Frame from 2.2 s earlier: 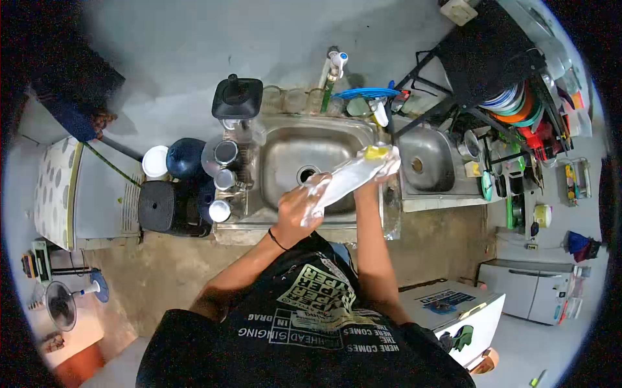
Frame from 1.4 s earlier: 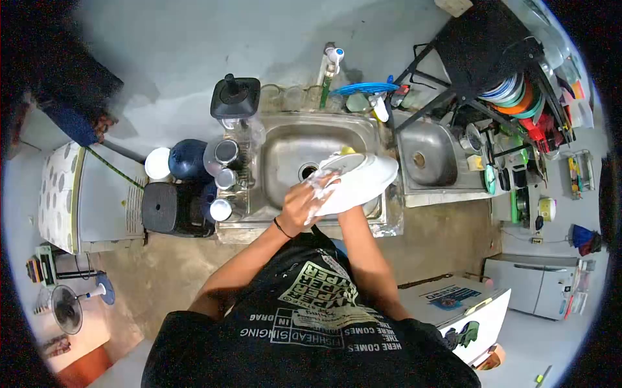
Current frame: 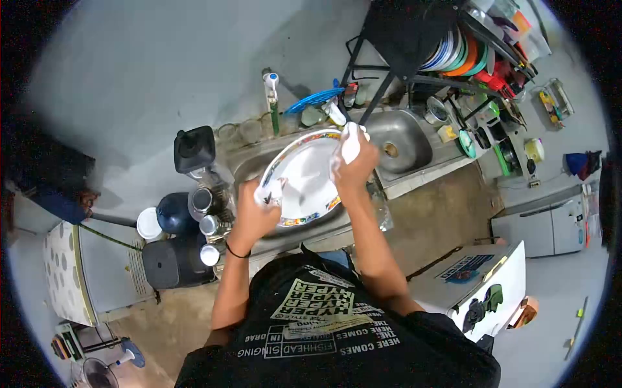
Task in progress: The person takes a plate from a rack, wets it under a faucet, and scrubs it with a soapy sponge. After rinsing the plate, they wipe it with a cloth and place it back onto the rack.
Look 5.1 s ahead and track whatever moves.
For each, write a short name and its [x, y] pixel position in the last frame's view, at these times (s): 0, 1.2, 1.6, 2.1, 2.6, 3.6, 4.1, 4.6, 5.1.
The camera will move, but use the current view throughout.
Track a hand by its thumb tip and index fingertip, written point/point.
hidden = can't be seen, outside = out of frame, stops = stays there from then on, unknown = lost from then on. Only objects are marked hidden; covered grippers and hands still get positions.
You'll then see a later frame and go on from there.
white plate with colorful rim: [306, 178] [340, 184] [334, 180] [284, 171] [303, 180] [314, 192] [300, 185] [299, 188] [294, 187]
yellow soapy sponge: [350, 142] [360, 151] [325, 160] [345, 169] [307, 162] [308, 174] [317, 177] [296, 172] [319, 168]
left hand: [273, 201]/[276, 182] [312, 222]/[321, 191] [306, 213]/[302, 190] [260, 182]/[262, 181] [273, 184]/[284, 194] [291, 196]/[297, 208] [266, 183]/[282, 192] [276, 189]/[277, 194] [261, 184]/[273, 192]
right hand: [337, 147]/[352, 129] [371, 154]/[367, 149] [340, 165]/[315, 163] [346, 164]/[353, 163] [295, 189]/[312, 162] [299, 176]/[311, 160] [323, 182]/[326, 166] [294, 193]/[295, 164] [331, 179]/[329, 167]

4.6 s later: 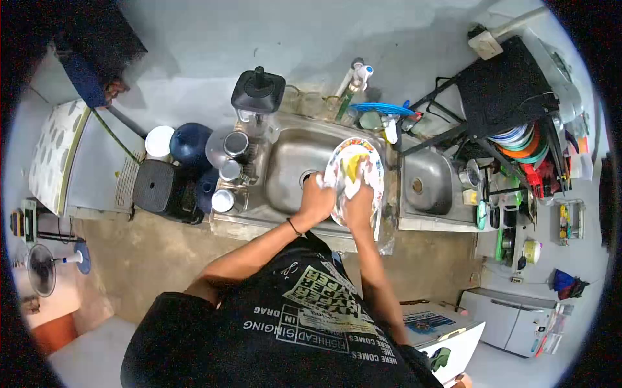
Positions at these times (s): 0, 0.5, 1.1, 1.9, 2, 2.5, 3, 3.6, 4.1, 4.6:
white plate with colorful rim: [354, 181] [346, 177] [349, 176] [336, 175] [332, 172] [338, 175] [346, 175] [333, 167] [336, 175] [332, 170]
yellow soapy sponge: [356, 166] [367, 171] [338, 156] [348, 172] [347, 180] [335, 189] [319, 159] [321, 188] [333, 181] [344, 189]
left hand: [335, 171]/[329, 176] [320, 160]/[321, 172] [319, 166]/[324, 169] [313, 161]/[314, 162] [311, 160]/[314, 159] [318, 165]/[319, 157] [318, 175]/[321, 168] [305, 163]/[308, 161] [309, 161]/[307, 163] [304, 161]/[304, 155]
right hand: [343, 183]/[360, 158] [374, 187]/[375, 175] [339, 175]/[345, 150] [361, 193]/[356, 167] [358, 201]/[355, 176] [341, 185]/[337, 182] [322, 184]/[328, 160] [338, 212]/[333, 185] [345, 208]/[345, 179] [349, 209]/[346, 193]

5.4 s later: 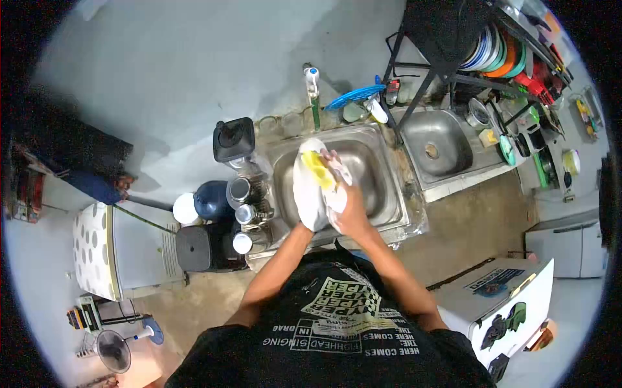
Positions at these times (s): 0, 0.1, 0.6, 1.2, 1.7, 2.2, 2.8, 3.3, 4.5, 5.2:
white plate with colorful rim: [311, 186] [312, 183] [323, 187] [322, 192] [321, 197] [318, 191] [313, 198] [298, 187] [339, 208] [321, 198]
yellow soapy sponge: [318, 170] [305, 185] [322, 145] [335, 153] [298, 194] [314, 221] [347, 156] [354, 169] [317, 197] [337, 143]
left hand: [319, 177]/[321, 160] [300, 179]/[312, 162] [340, 193]/[358, 197] [331, 193]/[338, 184] [326, 193]/[351, 193] [317, 195]/[347, 196] [328, 192]/[353, 208] [306, 180]/[342, 191] [338, 213]/[345, 200] [341, 208]/[331, 183]
right hand: [327, 195]/[328, 162] [327, 216]/[320, 184] [339, 164]/[326, 138] [331, 173]/[341, 155] [308, 205]/[306, 185] [321, 225]/[312, 214] [344, 167]/[352, 156] [352, 175]/[351, 167] [319, 205]/[319, 191] [345, 158]/[349, 144]

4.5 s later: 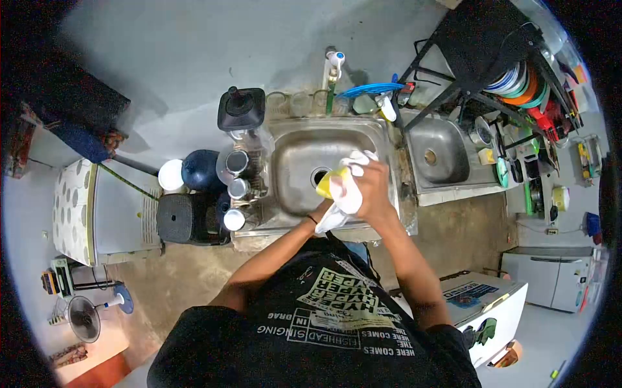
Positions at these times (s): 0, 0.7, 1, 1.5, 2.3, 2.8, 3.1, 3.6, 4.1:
white plate with colorful rim: [342, 198] [329, 184] [334, 185] [334, 191] [318, 175] [331, 185] [325, 186] [303, 175] [330, 183]
yellow soapy sponge: [332, 183] [354, 132] [369, 131] [358, 148] [349, 173] [355, 139] [362, 150] [337, 189] [367, 142]
left hand: [341, 202]/[348, 190] [348, 199]/[343, 171] [352, 199]/[345, 171] [347, 202]/[346, 182] [322, 173]/[350, 181] [329, 184]/[357, 207] [332, 184]/[358, 208] [320, 175]/[320, 160] [341, 193]/[355, 190]
right hand: [333, 192]/[336, 177] [359, 148]/[365, 135] [368, 144]/[375, 134] [345, 157]/[357, 147] [349, 183]/[358, 158] [353, 153]/[357, 141] [354, 163]/[364, 156] [341, 197]/[345, 196] [369, 144]/[371, 147]

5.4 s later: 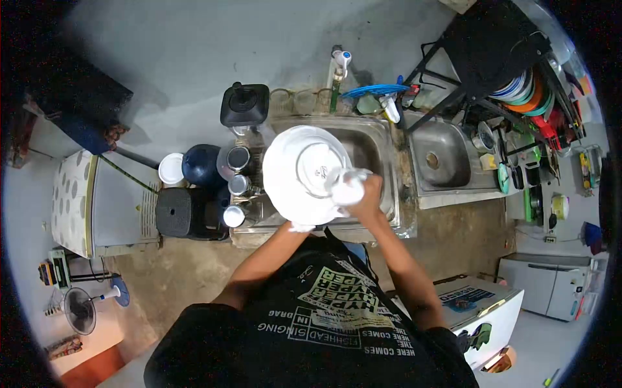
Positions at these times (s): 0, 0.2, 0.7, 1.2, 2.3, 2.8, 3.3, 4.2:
white plate with colorful rim: [307, 176] [322, 180] [326, 185] [304, 169] [309, 177] [322, 177] [327, 184] [315, 177]
yellow soapy sponge: [345, 184] [359, 145] [318, 156] [350, 160] [312, 198] [376, 168] [332, 157] [329, 176]
left hand: [308, 177]/[343, 176] [325, 182]/[357, 191] [344, 201]/[339, 177] [314, 171]/[343, 178] [316, 178]/[329, 173] [316, 176]/[348, 176] [335, 188]/[338, 170] [332, 184]/[334, 167]
right hand: [334, 196]/[341, 184] [354, 149]/[369, 144] [310, 162]/[320, 151] [339, 169]/[355, 160] [322, 213]/[316, 189] [376, 170]/[382, 165] [339, 185]/[348, 166] [332, 191]/[336, 171]

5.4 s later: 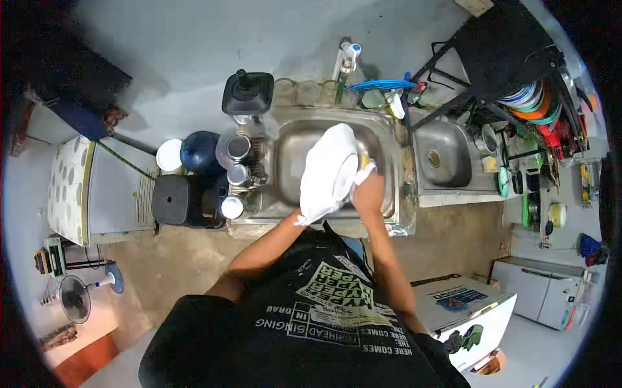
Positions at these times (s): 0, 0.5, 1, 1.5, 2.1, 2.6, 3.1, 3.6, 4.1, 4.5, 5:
white plate with colorful rim: [328, 173] [332, 174] [339, 174] [329, 169] [329, 172] [338, 177] [329, 170] [332, 171] [351, 183] [336, 173] [322, 165]
yellow soapy sponge: [364, 165] [374, 166] [384, 167] [344, 180] [347, 194] [355, 181] [377, 168] [362, 171] [381, 146] [303, 197] [358, 183]
left hand: [337, 178]/[346, 169] [345, 186]/[346, 167] [349, 191]/[353, 171] [336, 175]/[342, 162] [340, 188]/[344, 174] [353, 204]/[350, 176] [334, 173]/[357, 181] [347, 181]/[348, 160] [357, 199]/[358, 175] [341, 194]/[342, 172] [332, 183]/[339, 167]
right hand: [355, 180]/[364, 177] [360, 176]/[364, 178] [380, 171]/[393, 166] [348, 192]/[353, 173] [347, 199]/[349, 184] [352, 182]/[356, 173] [379, 169]/[384, 168] [360, 180]/[372, 167] [373, 160]/[392, 148] [307, 202]/[312, 197] [356, 185]/[369, 176]

